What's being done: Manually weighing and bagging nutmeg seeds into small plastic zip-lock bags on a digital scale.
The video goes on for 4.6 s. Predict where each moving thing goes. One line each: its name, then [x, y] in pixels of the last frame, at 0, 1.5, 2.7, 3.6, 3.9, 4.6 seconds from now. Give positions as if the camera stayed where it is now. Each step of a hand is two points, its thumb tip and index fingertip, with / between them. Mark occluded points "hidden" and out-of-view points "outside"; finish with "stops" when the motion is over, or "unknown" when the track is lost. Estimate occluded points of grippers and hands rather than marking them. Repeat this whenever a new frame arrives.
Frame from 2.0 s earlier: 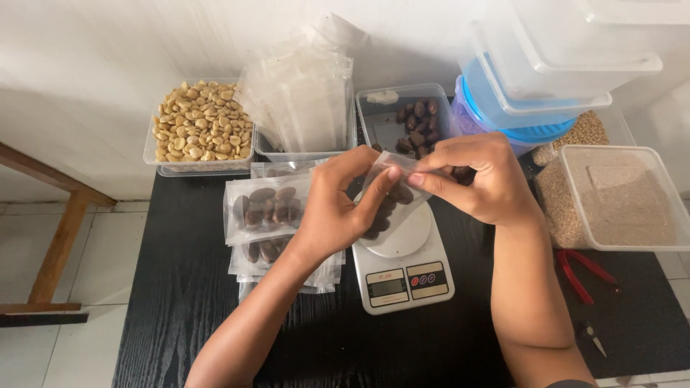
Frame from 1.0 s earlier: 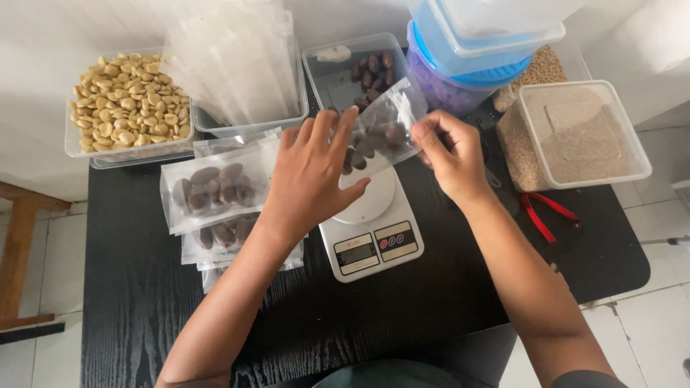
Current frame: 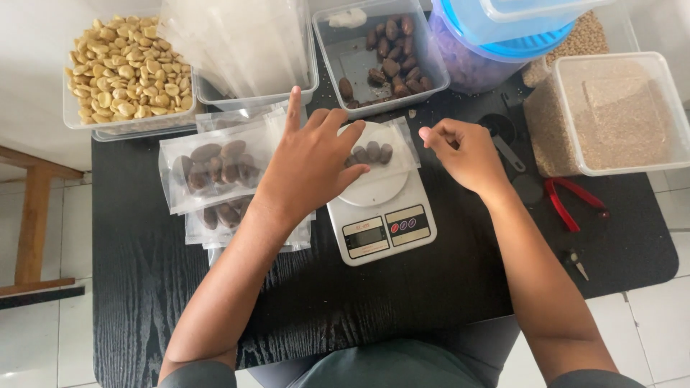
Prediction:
clear zip-lock bag of nutmeg seeds: [372, 152] [368, 149] [407, 178] [395, 166] [380, 153] [371, 152]
handful of brown nutmeg seeds: [453, 141] hidden [494, 148] [481, 136] [476, 132] [456, 146]
left hand: [368, 172]/[360, 127] [379, 176]/[377, 122] [437, 207]/[442, 139] [424, 195]/[429, 118] [411, 171]/[408, 89] [412, 168]/[378, 64]
right hand: [425, 127]/[429, 150] [403, 144]/[399, 153] [578, 105]/[495, 143] [488, 83]/[457, 131] [434, 120]/[412, 119] [404, 155]/[391, 142]

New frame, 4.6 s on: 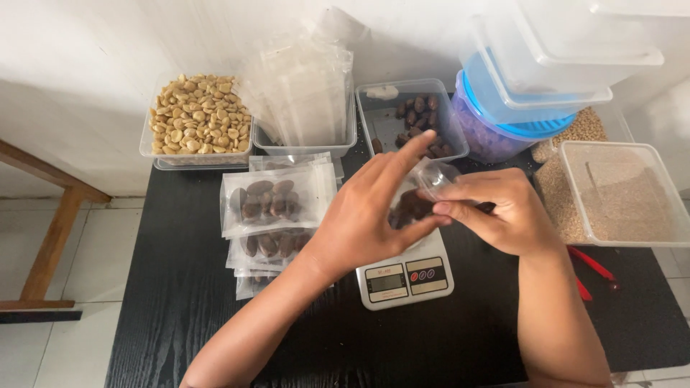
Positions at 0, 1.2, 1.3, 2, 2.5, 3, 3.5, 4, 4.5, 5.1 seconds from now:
clear zip-lock bag of nutmeg seeds: [414, 203] [413, 218] [412, 217] [413, 219] [442, 186] [404, 210] stops
handful of brown nutmeg seeds: [484, 206] [482, 200] [482, 199] hidden hidden [460, 212] [476, 207] [472, 197] [439, 142] hidden
left hand: [446, 220]/[430, 137] [426, 190]/[423, 205] [423, 189]/[420, 202] [418, 181]/[411, 196] [415, 229]/[418, 165] [389, 229]/[386, 188] [398, 212]/[388, 193] [396, 214]/[389, 193] [390, 209]/[384, 189] [403, 224]/[392, 209]
right hand: [439, 209]/[427, 197] [438, 188]/[434, 196] [438, 186]/[434, 198] [431, 180]/[433, 202] [481, 161]/[474, 174] [439, 199]/[449, 214] [455, 200]/[461, 218] [458, 206]/[463, 190] [426, 145]/[430, 134] [449, 192]/[442, 208]

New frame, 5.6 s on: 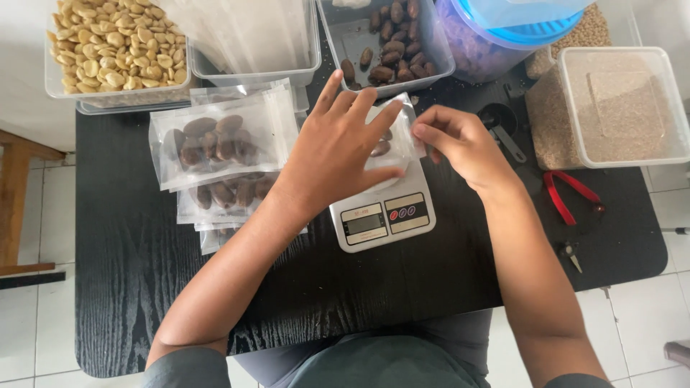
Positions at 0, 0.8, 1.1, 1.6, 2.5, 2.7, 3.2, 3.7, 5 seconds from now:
clear zip-lock bag of nutmeg seeds: [386, 138] [404, 135] [404, 137] [406, 136] [397, 166] [396, 166] [399, 183] [404, 188] [386, 113]
left hand: [403, 174]/[398, 104] [436, 183]/[449, 107] [438, 188]/[441, 112] [440, 173]/[443, 121] [415, 179]/[409, 149] [427, 190]/[413, 147] [373, 158]/[421, 136] [385, 176]/[417, 154] [411, 140]/[391, 120]
right hand: [413, 128]/[412, 140] [447, 121]/[457, 131] [450, 125]/[445, 137] [433, 131]/[432, 143] [423, 158]/[424, 164] [427, 155]/[423, 161] [417, 160]/[409, 168] [426, 167]/[435, 174] [448, 78]/[441, 87]

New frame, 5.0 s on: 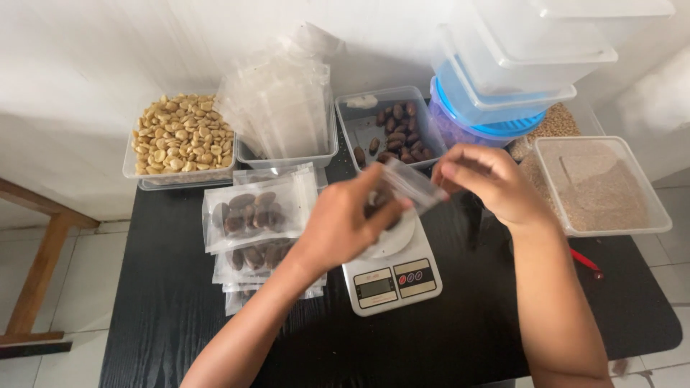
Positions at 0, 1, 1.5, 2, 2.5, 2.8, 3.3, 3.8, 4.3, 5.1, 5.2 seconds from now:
clear zip-lock bag of nutmeg seeds: [392, 194] [353, 161] [395, 189] [394, 187] [392, 190] [393, 192] [392, 202] [392, 206] [390, 200] [390, 188] [390, 188]
single brown nutmeg seed: hidden hidden [436, 149] [413, 167] hidden hidden hidden hidden hidden hidden hidden
left hand: [413, 215]/[396, 200] [343, 153]/[341, 140] [400, 189]/[404, 164] [396, 187]/[402, 160] [394, 188]/[404, 165] [396, 190]/[404, 169] [395, 187]/[393, 194] [387, 185]/[391, 197] [390, 181]/[400, 181] [390, 172]/[396, 168] [385, 171]/[394, 168]
right hand: [440, 167]/[435, 174] [361, 134]/[360, 140] [454, 148]/[437, 133] [425, 160]/[410, 148] [416, 176]/[412, 178] [407, 191]/[408, 188] [406, 186]/[408, 184] [410, 188]/[430, 156] [404, 178]/[420, 153] [416, 165]/[411, 167] [413, 168]/[409, 169]

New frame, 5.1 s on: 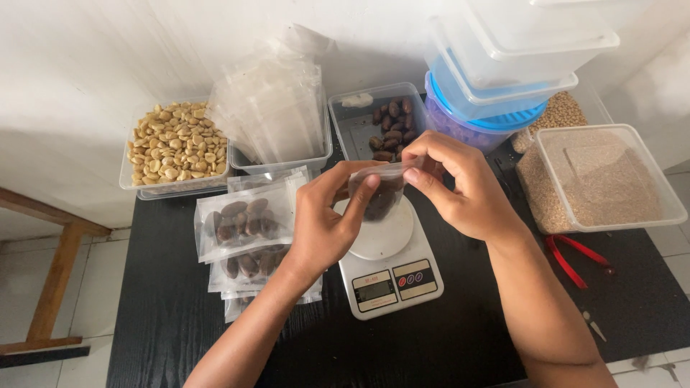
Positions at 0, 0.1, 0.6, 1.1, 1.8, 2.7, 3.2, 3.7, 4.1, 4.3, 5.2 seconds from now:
clear zip-lock bag of nutmeg seeds: [377, 192] [378, 192] [378, 195] [374, 203] [366, 212] [381, 209] [401, 205] [390, 210] [390, 217] stops
left hand: [376, 177]/[383, 171] [371, 175]/[381, 171] [381, 182]/[388, 181] [376, 183]/[382, 186] [374, 181]/[378, 192] [410, 233]/[384, 176] [378, 242]/[379, 182] [367, 248]/[367, 192] [388, 235]/[379, 191] [386, 234]/[374, 199] [385, 245]/[375, 211]
right hand: [404, 167]/[400, 169] [401, 170]/[397, 172] [395, 177]/[386, 179] [383, 181]/[377, 186] [397, 195]/[393, 192] [413, 194]/[413, 194] [422, 187]/[419, 193] [412, 199]/[411, 207] [434, 185]/[443, 185] [435, 191]/[440, 197] [406, 212]/[425, 225]

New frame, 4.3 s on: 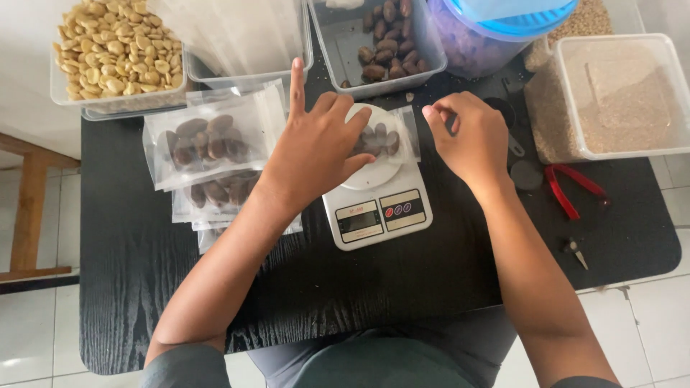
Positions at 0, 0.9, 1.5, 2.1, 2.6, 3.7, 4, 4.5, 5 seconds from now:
clear zip-lock bag of nutmeg seeds: [377, 140] [374, 140] [386, 117] [210, 137] [205, 138] stops
empty clear zip-lock bag: hidden hidden hidden hidden hidden [242, 5] [231, 6] [387, 84] [379, 103]
left hand: [372, 159]/[359, 116] [371, 172]/[360, 133] [377, 174]/[373, 76] [222, 193]/[204, 104] [234, 196]/[210, 90] [226, 28]/[214, 6] outside [425, 115]/outside [410, 131]/[410, 35]
right hand: [430, 108]/[436, 116] [396, 133]/[417, 150] [445, 106]/[440, 118] [264, 124]/[284, 135] [260, 127]/[290, 110] [264, 15]/outside outside [443, 65]/[423, 60] [397, 86]/[403, 86]

